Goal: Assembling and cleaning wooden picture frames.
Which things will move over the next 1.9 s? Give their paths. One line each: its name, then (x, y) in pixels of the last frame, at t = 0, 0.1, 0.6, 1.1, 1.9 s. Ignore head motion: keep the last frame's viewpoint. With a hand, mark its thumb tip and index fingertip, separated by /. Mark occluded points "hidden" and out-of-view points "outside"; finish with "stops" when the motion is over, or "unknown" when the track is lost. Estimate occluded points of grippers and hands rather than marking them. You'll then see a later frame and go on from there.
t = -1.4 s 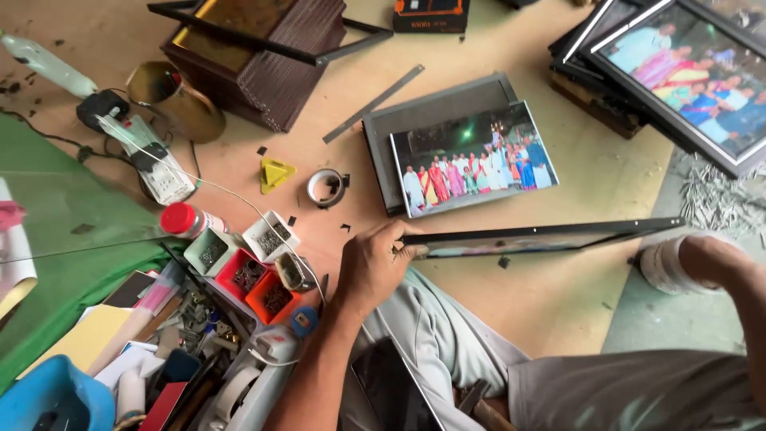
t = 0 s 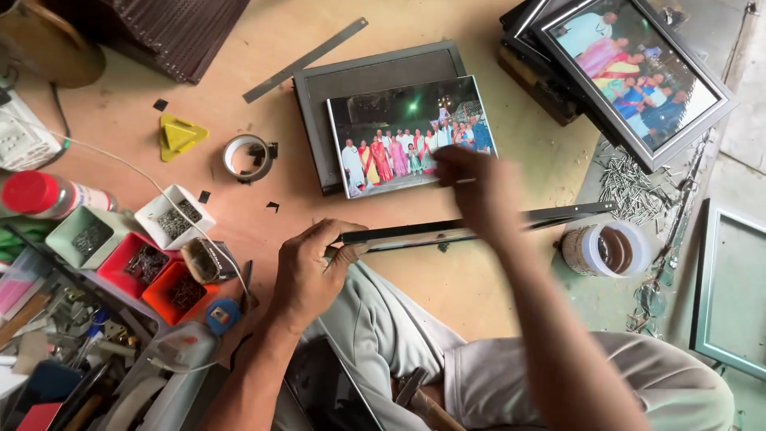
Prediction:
black picture frame with photo: (461, 230) (482, 221) (455, 228) (453, 231) (461, 241)
right hand: (442, 167)/(433, 158) (368, 198)/(360, 175) (388, 212)/(384, 208) (378, 220)/(381, 218) (358, 271)/(359, 219)

